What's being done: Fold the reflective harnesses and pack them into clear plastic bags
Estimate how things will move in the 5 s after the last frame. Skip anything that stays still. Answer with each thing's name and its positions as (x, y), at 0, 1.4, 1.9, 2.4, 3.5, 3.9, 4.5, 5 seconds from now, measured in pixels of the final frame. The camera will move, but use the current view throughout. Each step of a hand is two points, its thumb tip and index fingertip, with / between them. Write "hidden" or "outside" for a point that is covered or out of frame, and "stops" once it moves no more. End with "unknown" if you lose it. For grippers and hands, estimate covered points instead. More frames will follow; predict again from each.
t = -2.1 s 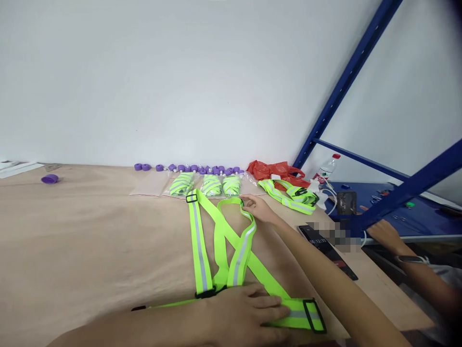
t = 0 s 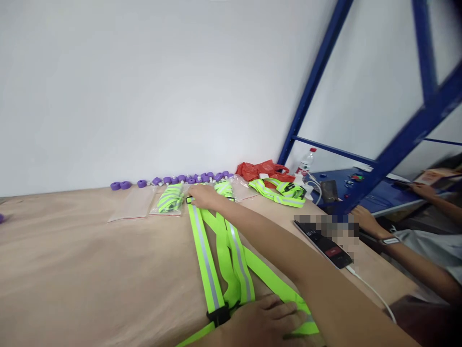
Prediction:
neon reflective harness: (227, 270) (227, 280) (227, 280) (227, 281) (227, 287) (222, 284) (220, 286) (222, 277)
right hand: (193, 201)/(190, 198) (325, 238)/(319, 226) (328, 245)/(327, 231) (334, 255)/(329, 241) outside/(302, 306) (322, 329)/(306, 293) (320, 317)/(304, 287) (329, 304)/(316, 282)

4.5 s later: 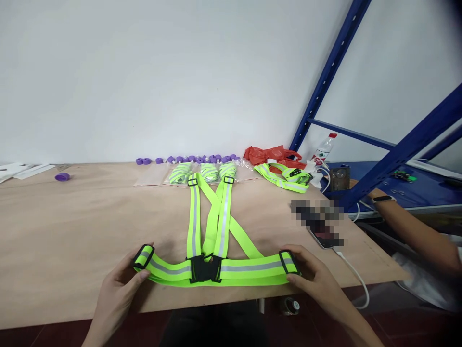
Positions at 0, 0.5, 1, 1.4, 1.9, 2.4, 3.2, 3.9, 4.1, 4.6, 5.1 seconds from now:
neon reflective harness: (211, 241) (214, 236) (216, 230) (217, 231) (219, 231) (218, 235) (219, 228) (219, 236) stops
left hand: (150, 261)/(150, 247) (147, 258)/(149, 247) (155, 282)/(159, 258) (153, 292)/(157, 266) (154, 280)/(158, 259) (158, 268)/(160, 245) (146, 243)/(159, 238) (146, 266)/(151, 250) (150, 273)/(155, 251) (128, 276)/(133, 266) (151, 305)/(159, 282)
right hand: (284, 271)/(279, 251) (296, 264)/(292, 249) (291, 261)/(288, 248) (292, 260)/(286, 243) (292, 264)/(287, 242) (293, 256)/(286, 240) (318, 244)/(304, 221) (291, 277)/(287, 272) (281, 279)/(273, 267) (235, 273)/(219, 266) (228, 281)/(219, 266)

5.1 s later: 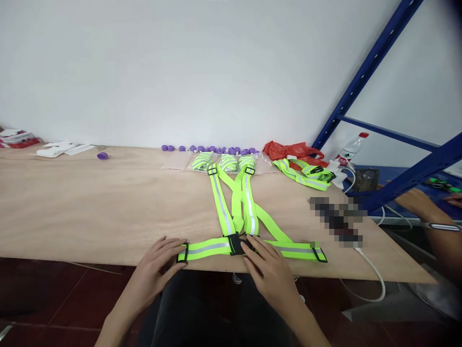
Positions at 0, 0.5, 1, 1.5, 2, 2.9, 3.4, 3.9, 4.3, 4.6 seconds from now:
left hand: (183, 264)/(188, 247) (176, 273)/(189, 256) (187, 260)/(180, 237) (202, 246)/(194, 251) (205, 229)/(202, 220) (280, 260)/(277, 245) (276, 255)/(272, 245) (282, 281)/(280, 249) (279, 285)/(271, 244) (278, 296)/(267, 253)
right hand: (249, 256)/(240, 243) (251, 257)/(242, 246) (253, 260)/(243, 247) (254, 260)/(243, 247) (246, 268)/(243, 247) (257, 279)/(246, 267) (323, 258)/(311, 234) (325, 250)/(315, 230) (318, 234)/(313, 215) (244, 251)/(239, 227)

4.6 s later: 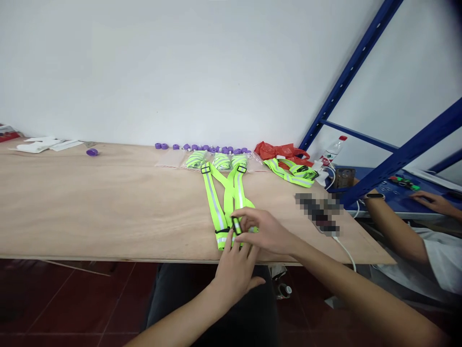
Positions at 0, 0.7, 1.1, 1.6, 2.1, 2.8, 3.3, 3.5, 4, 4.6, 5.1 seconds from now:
neon reflective harness: (228, 206) (228, 206) (230, 209) (232, 213) (232, 218) (233, 211) (232, 212) (233, 212) (234, 225) (232, 231) (235, 215)
left hand: (265, 281)/(256, 243) (233, 262)/(245, 260) (226, 247)/(235, 241) (226, 249)/(229, 245) (225, 260)/(229, 244) (224, 222)/(222, 231) (224, 216)/(226, 213) (225, 219)/(228, 216) (226, 249)/(239, 234) (221, 265)/(238, 241) (226, 214)/(227, 217)
right hand: (236, 239)/(231, 218) (221, 251)/(213, 241) (234, 241)/(224, 232) (242, 263)/(233, 235) (243, 262)/(236, 241) (243, 225)/(244, 234) (245, 222)/(241, 217) (245, 225)/(239, 215) (249, 248)/(237, 228) (250, 260)/(236, 238) (243, 218)/(239, 211)

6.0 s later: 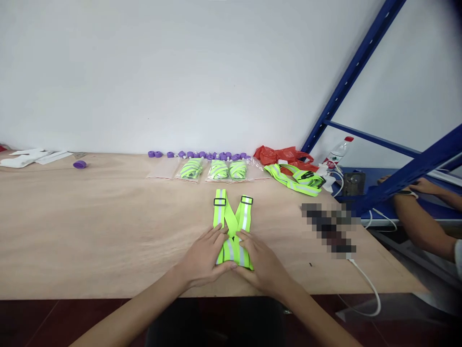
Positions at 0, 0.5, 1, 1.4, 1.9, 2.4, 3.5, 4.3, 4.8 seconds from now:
neon reflective harness: (232, 239) (233, 247) (235, 272) (234, 246) (234, 253) (235, 282) (235, 245) (228, 227) (228, 218)
left hand: (237, 266)/(233, 239) (229, 278)/(232, 243) (230, 305)/(232, 272) (227, 230)/(225, 238) (241, 275)/(235, 245) (234, 318)/(239, 267) (234, 219)/(229, 228) (225, 198)/(215, 211) (223, 188)/(219, 195)
right hand: (234, 266)/(235, 242) (239, 301)/(236, 256) (244, 301)/(239, 275) (242, 236)/(246, 242) (243, 251)/(242, 251) (238, 312)/(235, 269) (242, 231)/(240, 226) (222, 219)/(218, 209) (222, 210)/(220, 201)

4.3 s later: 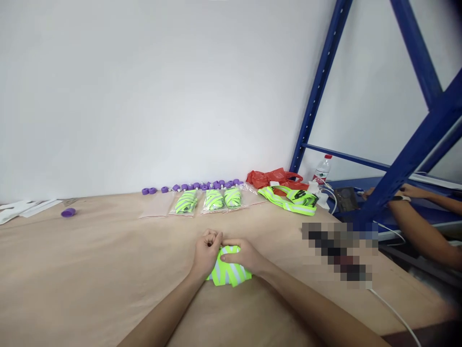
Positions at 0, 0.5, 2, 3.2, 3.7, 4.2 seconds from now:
neon reflective harness: (229, 267) (228, 255) (225, 231) hidden (206, 269) (230, 247)
clear plastic bag: (157, 205) (157, 205) (157, 205) (160, 205) (163, 205) (212, 211)
left hand: (222, 232)/(213, 249) (219, 221)/(216, 229) (221, 216)/(221, 215) (160, 217)/(160, 217) (156, 210)/(156, 207) (206, 228)/(212, 218)
right hand: (221, 258)/(216, 246) (220, 246)/(217, 236) (222, 217)/(224, 214) unknown

